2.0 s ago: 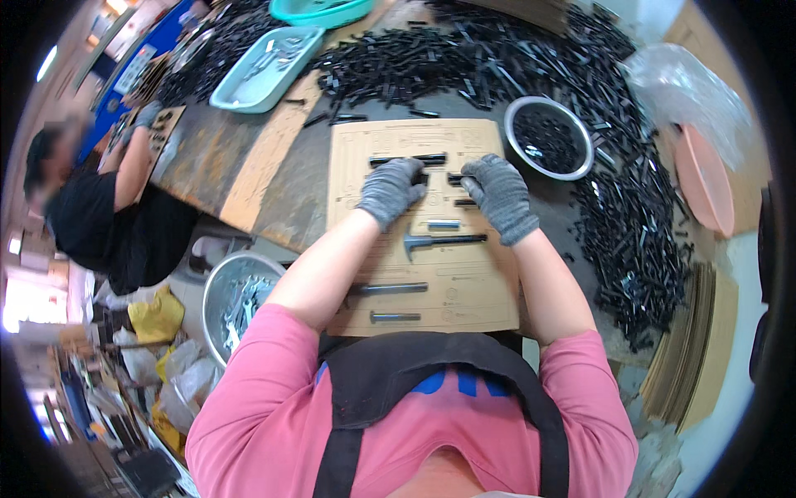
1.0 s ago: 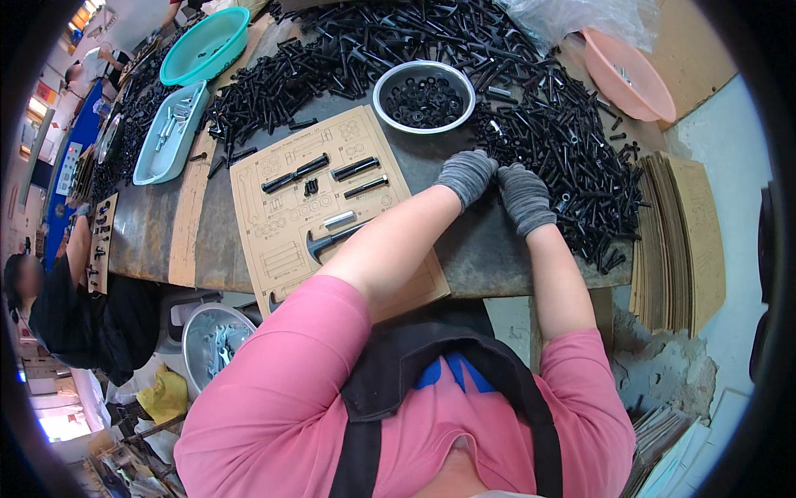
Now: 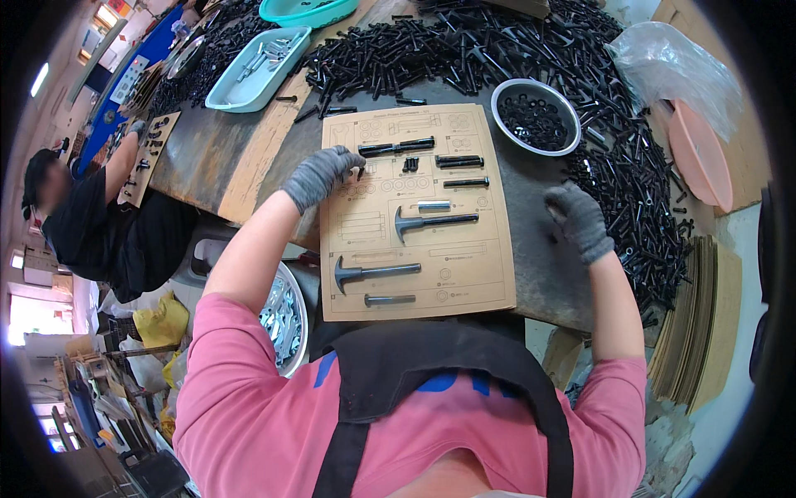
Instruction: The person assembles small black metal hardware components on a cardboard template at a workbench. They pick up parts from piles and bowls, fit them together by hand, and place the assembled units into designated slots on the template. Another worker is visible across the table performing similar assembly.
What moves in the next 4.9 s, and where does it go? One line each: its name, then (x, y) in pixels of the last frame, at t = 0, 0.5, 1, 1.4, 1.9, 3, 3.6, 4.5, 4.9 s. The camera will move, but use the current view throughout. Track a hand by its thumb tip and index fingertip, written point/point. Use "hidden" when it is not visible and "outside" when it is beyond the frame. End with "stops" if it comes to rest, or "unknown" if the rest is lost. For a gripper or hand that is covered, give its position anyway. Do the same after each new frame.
silver wrench: hidden hidden hidden hidden hidden hidden hidden (355, 201) (396, 198)
bunch of short black screws: (359, 172) (364, 169) (354, 171) (376, 166) (375, 167) (368, 170) stops
left hand: (351, 176)/(362, 167) (370, 179)/(359, 162) (358, 187)/(367, 165) (374, 179)/(373, 163) (376, 178)/(374, 161) (302, 308)/(288, 299) (301, 300)/(299, 296) (298, 201)/(327, 202) (387, 217)/(399, 212)
right hand: (548, 209)/(545, 201) (383, 165)/(381, 162) (372, 169)/(364, 167) (393, 162)/(390, 158) (388, 160)/(386, 156) (432, 186)/(424, 176) (422, 201)/(414, 188) (373, 222)/(371, 216) (389, 210)/(384, 171)

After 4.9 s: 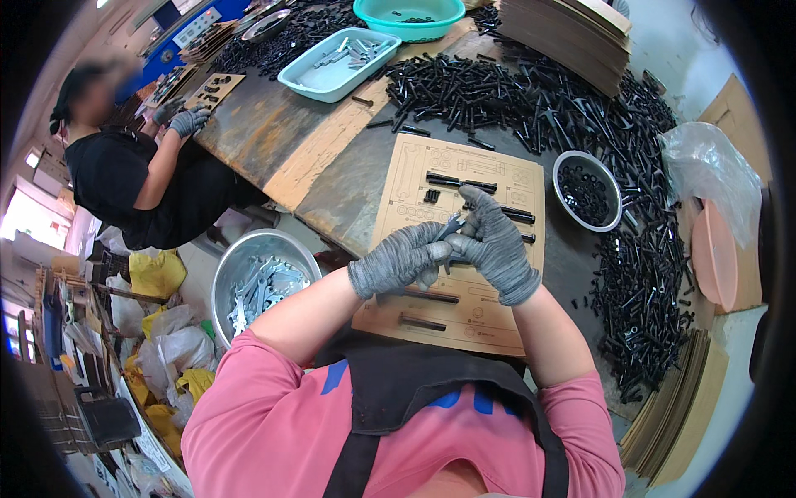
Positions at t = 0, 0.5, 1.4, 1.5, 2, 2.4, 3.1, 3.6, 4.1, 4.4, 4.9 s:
silver wrench: (449, 230) (466, 204) (403, 172) (403, 170) (400, 176) (405, 175) stops
left hand: (450, 247)/(455, 245) (449, 215)/(454, 217) (407, 180)/(394, 171) (408, 180)/(395, 171) (407, 179)/(393, 172) (433, 160)/(431, 145) (440, 147)/(445, 140) (439, 156)/(426, 156) (425, 150)/(432, 146) (425, 157)/(437, 152) (425, 161)/(430, 155)
right hand: (449, 240)/(454, 204) (472, 237)/(465, 225) (578, 199)/(572, 192) (576, 204)/(571, 193) (570, 208)/(571, 198) (537, 171)/(534, 167) (451, 149)/(447, 147) (449, 169)/(451, 162) (579, 194)/(581, 180) (576, 204)/(577, 193) (574, 204)/(574, 192)

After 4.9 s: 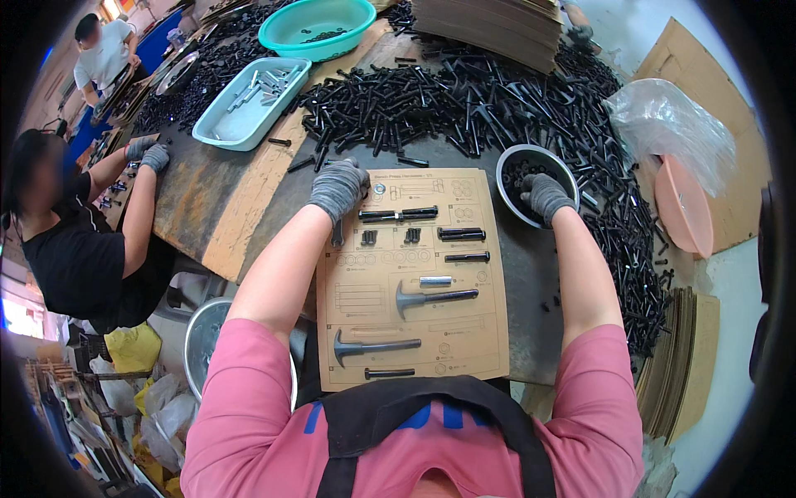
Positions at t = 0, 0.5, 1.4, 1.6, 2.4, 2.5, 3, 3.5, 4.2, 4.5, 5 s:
left hand: (357, 191)/(362, 183) (360, 191)/(363, 184) (365, 192)/(365, 186) (366, 193)/(366, 187) (326, 212)/(319, 198) (307, 266)/(297, 248) (320, 377)/(307, 356) (451, 241)/(456, 224) (451, 228)/(447, 205) (384, 258)/(378, 241) (321, 371)/(316, 359)
right hand: (525, 198)/(523, 185) (514, 174)/(514, 169) (382, 194)/(383, 188) (380, 194)/(382, 190) (469, 187)/(474, 181) (473, 200)/(480, 187) (472, 239)/(478, 220) (481, 236)/(483, 229) (477, 260)/(478, 247) (477, 258)/(477, 246) (491, 255)/(487, 233)

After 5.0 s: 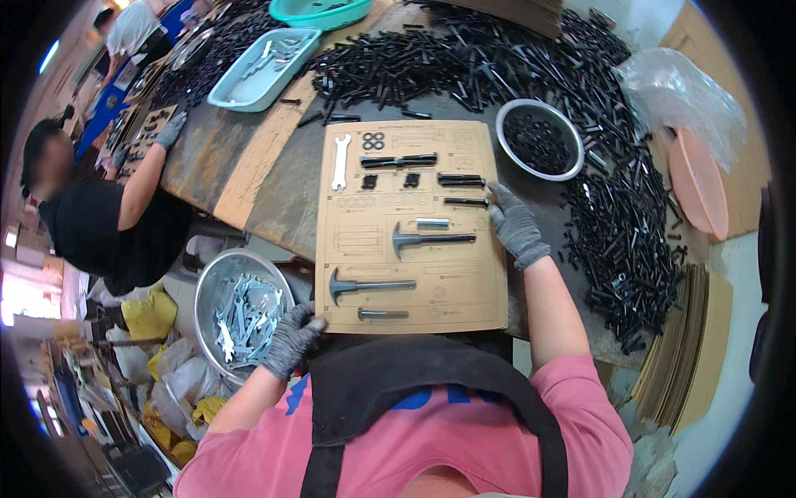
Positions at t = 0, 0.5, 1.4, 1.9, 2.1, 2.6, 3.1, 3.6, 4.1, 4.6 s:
printed cardboard template: (410, 224) (378, 222) (256, 213) (236, 191) (231, 191) (214, 196) stops
silver wrench: (341, 161) (302, 165) (226, 159) (220, 140) (218, 140) (207, 143) stops
bunch of short black screws: (412, 179) (366, 185) (255, 181) (240, 163) (237, 164) (223, 166) stops
bunch of short black screws: (369, 182) (326, 186) (232, 176) (222, 157) (218, 158) (208, 160) stops
bunch of black washers: (373, 141) (333, 145) (248, 145) (242, 128) (238, 130) (227, 132) stops
pair of black bolts: (460, 181) (418, 185) (290, 186) (268, 169) (262, 172) (242, 174) stops
single black bolt: (465, 202) (427, 206) (287, 204) (261, 187) (255, 189) (235, 191) stops
printed cardboard template: hidden (472, 155) (472, 155) (415, 219) stops
pair of black bolts: hidden hidden hidden hidden hidden hidden hidden (320, 117) (329, 114) (404, 154)
left hand: (319, 316)/(317, 305) (269, 307)/(282, 295) (210, 280)/(222, 267) (188, 251)/(195, 247) (181, 253)/(181, 250) (306, 156)/(295, 127) (332, 129)/(344, 116) (308, 124)/(309, 116) (330, 118)/(322, 108) (414, 169)/(419, 161)
right hand: (494, 208)/(491, 186) (460, 220)/(449, 196) (332, 250)/(320, 228) (420, 245)/(409, 228) (433, 239)/(422, 224) (413, 200)/(406, 193) (405, 209)/(400, 202) (404, 210)/(399, 203) (404, 209)/(400, 202) (409, 165)/(403, 153)

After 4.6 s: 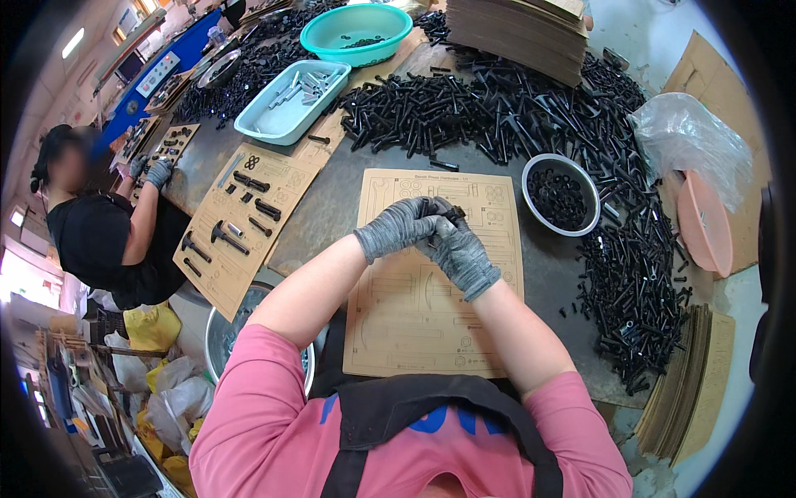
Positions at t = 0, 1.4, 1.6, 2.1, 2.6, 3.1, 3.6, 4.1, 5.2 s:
pair of black bolts: (435, 208) (411, 212) (417, 210) stops
silver metal sleeve: hidden hidden hidden hidden (615, 213) (613, 198) (612, 187) (462, 276) (465, 276)
left hand: (444, 223)/(447, 214) (404, 216)/(412, 198) (410, 217)/(416, 203) (411, 218)/(420, 205) (440, 235)/(441, 219) (446, 251)/(446, 243) (449, 250)/(451, 233) (450, 244)/(451, 231) (445, 248)/(446, 238)
right hand: (439, 218)/(431, 204) (474, 216)/(474, 202) (465, 223)/(462, 206) (455, 223)/(452, 205) (526, 209)/(527, 197) (610, 211)/(608, 202) (606, 192)/(613, 188) (465, 280)/(467, 272) (595, 194)/(595, 190)

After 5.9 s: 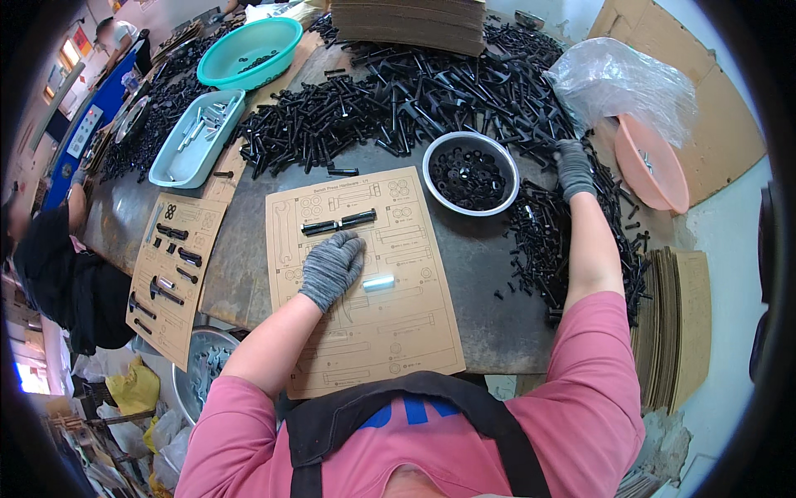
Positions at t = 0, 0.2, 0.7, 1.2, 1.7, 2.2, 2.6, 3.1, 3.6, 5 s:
black T-head bolt: hidden (583, 170) (391, 310) (381, 299) stops
black T-head bolt: hidden (589, 164) (415, 310) (474, 285) (365, 318) (339, 345) (333, 346) hidden hidden (337, 346)
bunch of short black screws: hidden hidden hidden hidden hidden hidden hidden (514, 276) (514, 283) (357, 239)
left hand: (361, 254)/(361, 245) (361, 253)/(360, 244) (354, 282)/(353, 258) (364, 304)/(364, 291) (335, 350)/(331, 320) (307, 378)/(303, 343) (302, 380)/(302, 342) (397, 331)/(401, 304) (500, 283)/(511, 275) (351, 260)/(342, 230)
right hand: (557, 154)/(559, 144) (602, 160)/(601, 161) (434, 288)/(429, 287) (504, 270)/(499, 263) (387, 313)/(380, 311) (377, 343)/(379, 335) (379, 343)/(379, 331) (522, 290)/(526, 274) (516, 294)/(517, 283) (370, 240)/(363, 230)

